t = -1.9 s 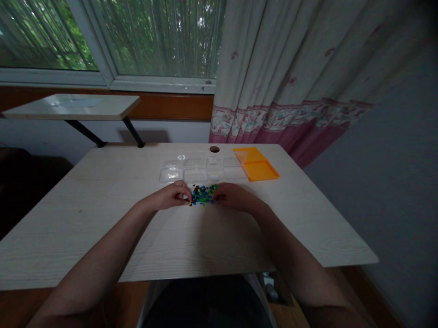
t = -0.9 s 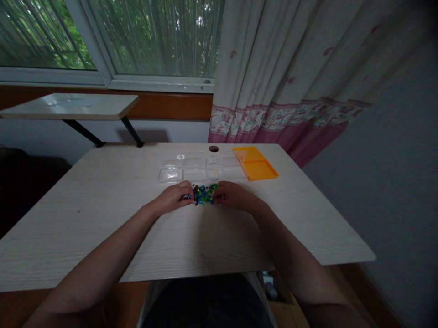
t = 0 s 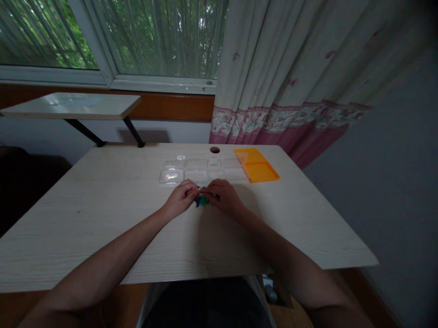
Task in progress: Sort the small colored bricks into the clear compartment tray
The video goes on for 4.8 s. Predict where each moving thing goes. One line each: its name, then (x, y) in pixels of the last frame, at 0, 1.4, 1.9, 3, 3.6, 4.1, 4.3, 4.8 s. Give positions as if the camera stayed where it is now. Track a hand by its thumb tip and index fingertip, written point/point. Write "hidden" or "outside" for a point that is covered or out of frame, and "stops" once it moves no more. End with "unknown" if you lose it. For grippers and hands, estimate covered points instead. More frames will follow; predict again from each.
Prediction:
left hand: (201, 189)/(197, 197) (199, 198)/(204, 191) (196, 194)/(196, 195) (197, 199)/(200, 198) (200, 198)/(200, 198) (199, 192)/(198, 193) (199, 193)/(199, 193) (198, 192)/(202, 190)
right hand: (201, 195)/(199, 194) (218, 178)/(217, 179) (207, 195)/(205, 192) (209, 189)/(208, 189) (209, 189)/(209, 189) (204, 194)/(200, 191) (204, 194)/(202, 192) (212, 184)/(211, 185)

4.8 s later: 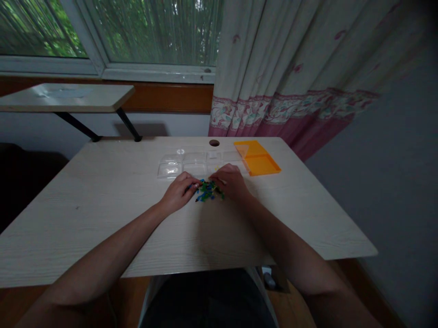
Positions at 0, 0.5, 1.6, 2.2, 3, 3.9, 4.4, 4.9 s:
right hand: (211, 178)/(211, 179) (225, 166)/(223, 167) (209, 190)/(201, 187) (207, 191)/(203, 188) (207, 192)/(198, 186) (209, 192)/(198, 188) (212, 189)/(203, 188) (213, 187)/(203, 185)

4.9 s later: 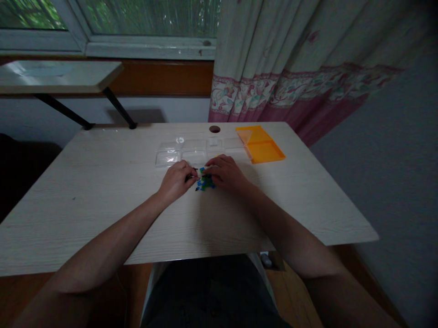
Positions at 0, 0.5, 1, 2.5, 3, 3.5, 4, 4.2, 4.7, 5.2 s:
left hand: (197, 178)/(196, 177) (198, 173)/(197, 175) (199, 174)/(198, 177) (204, 188)/(203, 185) (200, 184)/(203, 181) (199, 183)/(203, 180) (201, 184)/(205, 181) (200, 183)/(205, 180) (197, 181)/(201, 179) (201, 184)/(202, 177)
right hand: (213, 175)/(203, 174) (206, 177)/(201, 173) (203, 177)/(202, 176) (219, 186)/(216, 185) (217, 182)/(215, 183) (220, 160)/(220, 162) (222, 154)/(222, 156) (222, 154)/(222, 156) (210, 181)/(207, 181) (207, 181)/(205, 182)

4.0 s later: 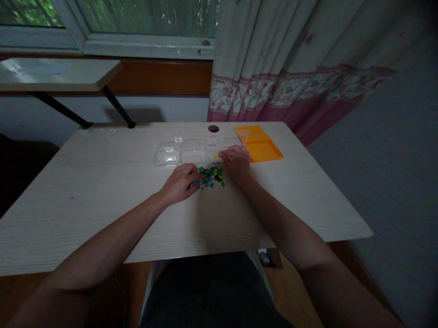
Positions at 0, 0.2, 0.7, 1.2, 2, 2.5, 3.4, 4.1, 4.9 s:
left hand: (200, 183)/(204, 180) (199, 182)/(204, 179) (196, 180)/(200, 178) (200, 183)/(201, 176) (201, 182)/(203, 178) (201, 182)/(203, 179) (201, 182)/(203, 178) (200, 181)/(203, 178) (197, 174)/(200, 171)
right hand: (221, 153)/(221, 155) (221, 153)/(221, 155) (209, 180)/(206, 180) (206, 180)/(205, 181) (221, 153)/(221, 156) (220, 175)/(218, 175) (219, 174)/(216, 175) (216, 171)/(215, 172) (224, 154)/(223, 156)

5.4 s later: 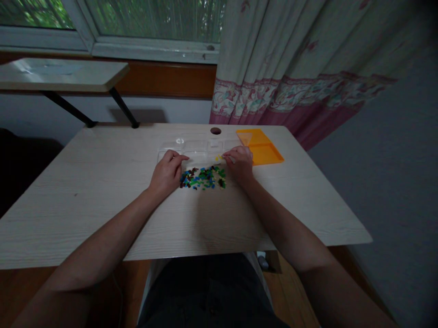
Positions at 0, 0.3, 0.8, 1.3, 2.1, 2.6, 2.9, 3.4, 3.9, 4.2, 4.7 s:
left hand: (179, 164)/(188, 159) (181, 171)/(187, 171) (181, 175)/(186, 175) (180, 178)/(186, 177) (184, 178)/(185, 177) (189, 176)/(185, 175) (188, 169)/(185, 170) (197, 168)/(195, 172) (197, 168)/(194, 174) (195, 167)/(198, 170) (186, 163)/(190, 161)
right hand: (226, 155)/(224, 157) (224, 156)/(224, 157) (224, 155)/(222, 156) (223, 155)/(222, 157) (222, 155)/(220, 157) (221, 155)/(220, 157) (218, 158)/(216, 159) (199, 173)/(195, 170) (199, 175)/(195, 174) (207, 167)/(204, 166) (225, 154)/(224, 154)

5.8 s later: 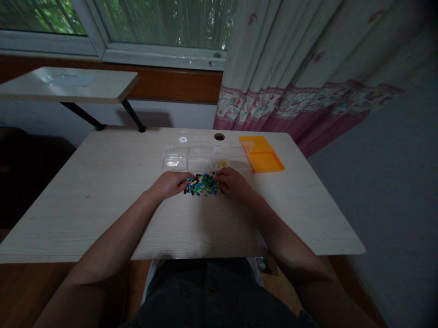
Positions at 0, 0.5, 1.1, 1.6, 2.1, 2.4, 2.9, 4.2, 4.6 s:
left hand: (188, 182)/(194, 179) (190, 185)/(196, 179) (191, 185)/(197, 181) (195, 190)/(198, 179) (194, 187)/(199, 180) (198, 196)/(201, 182) stops
right hand: (222, 184)/(212, 180) (219, 185)/(208, 180) (226, 179)/(216, 177) (223, 183)/(217, 178) (226, 186)/(222, 180) (223, 187)/(220, 181) (219, 151)/(218, 145) (220, 167)/(218, 161) (221, 167)/(221, 155)

